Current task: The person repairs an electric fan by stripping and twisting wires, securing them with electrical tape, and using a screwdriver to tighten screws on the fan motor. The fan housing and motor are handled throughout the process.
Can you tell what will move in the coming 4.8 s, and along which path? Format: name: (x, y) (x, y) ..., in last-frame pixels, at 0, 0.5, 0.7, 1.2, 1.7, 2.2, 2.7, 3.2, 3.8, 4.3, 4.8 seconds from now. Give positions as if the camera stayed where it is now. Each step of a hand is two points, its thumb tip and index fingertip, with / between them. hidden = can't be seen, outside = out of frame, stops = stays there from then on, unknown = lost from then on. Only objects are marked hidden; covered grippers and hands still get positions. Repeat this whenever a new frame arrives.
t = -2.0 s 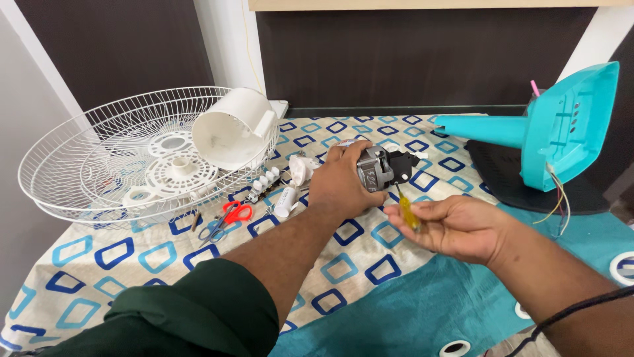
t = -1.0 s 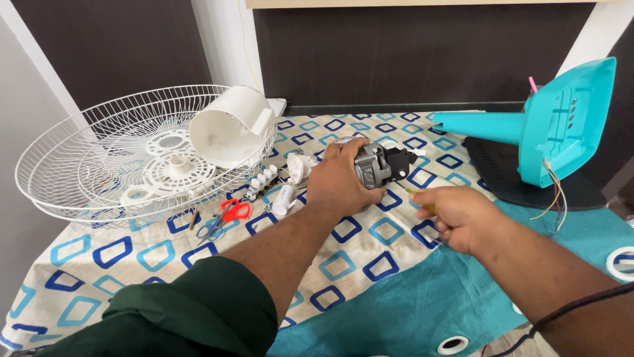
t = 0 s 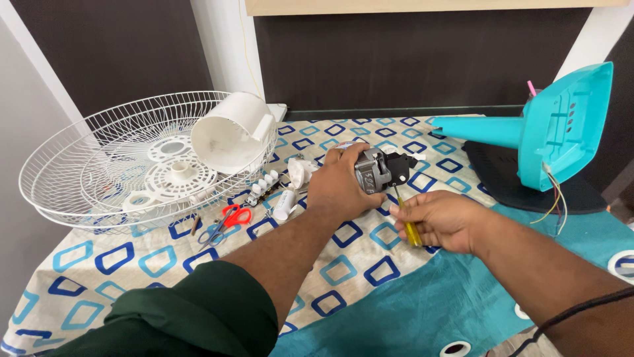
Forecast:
yellow-handled screwdriver: (408, 220) (407, 221) (409, 220) (414, 214) (416, 209) (411, 187) (420, 190) (410, 182) stops
left hand: (382, 202)/(364, 147) (380, 197)/(365, 148) (414, 234)/(403, 220) (427, 242)/(404, 227) (388, 200)/(390, 153) (382, 193)/(378, 146) stops
right hand: (396, 205)/(397, 214) (395, 203)/(392, 218) (400, 203)/(392, 216) (421, 206)/(401, 212) (416, 197)/(407, 204) (411, 186)/(410, 191) (408, 192)/(427, 180) (411, 183)/(425, 179) (413, 177)/(430, 167) (417, 179)/(428, 162) (416, 182)/(427, 175)

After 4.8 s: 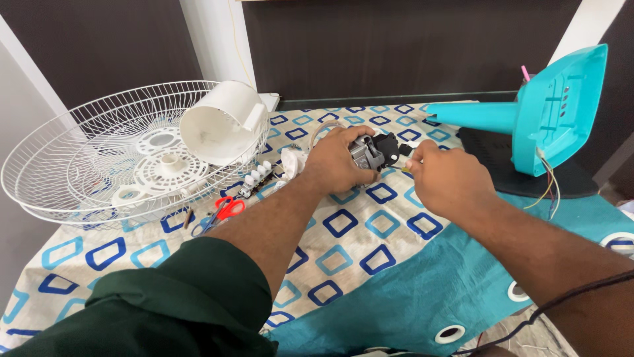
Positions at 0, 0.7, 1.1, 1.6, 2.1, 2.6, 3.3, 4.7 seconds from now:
yellow-handled screwdriver: (407, 170) (418, 181) (434, 187) (455, 196) (455, 196) (426, 186) (401, 202) (422, 191)
right hand: (411, 168)/(422, 161) (419, 184)/(422, 176) (392, 162)/(389, 170) (387, 166)/(388, 173) (388, 171)/(394, 175) (430, 192)/(443, 187) (407, 193)/(390, 207) (419, 186)/(418, 197)

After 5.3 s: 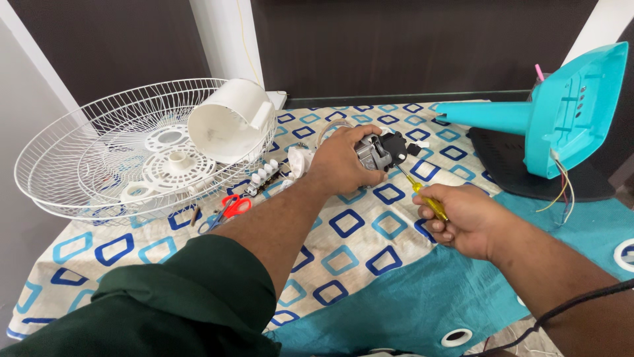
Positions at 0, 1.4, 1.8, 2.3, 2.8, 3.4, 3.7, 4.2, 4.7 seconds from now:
yellow-handled screwdriver: (425, 195) (420, 177) (416, 175) (418, 174) (421, 175) (423, 172) (416, 171) (414, 168) (422, 174)
right hand: (421, 191)/(418, 203) (424, 179)/(432, 180) (418, 173)/(433, 176) (422, 176)/(436, 161) (419, 176)/(436, 158) (414, 178)/(430, 147) (420, 171)/(433, 152) (415, 165)/(436, 150) (411, 176)/(433, 152)

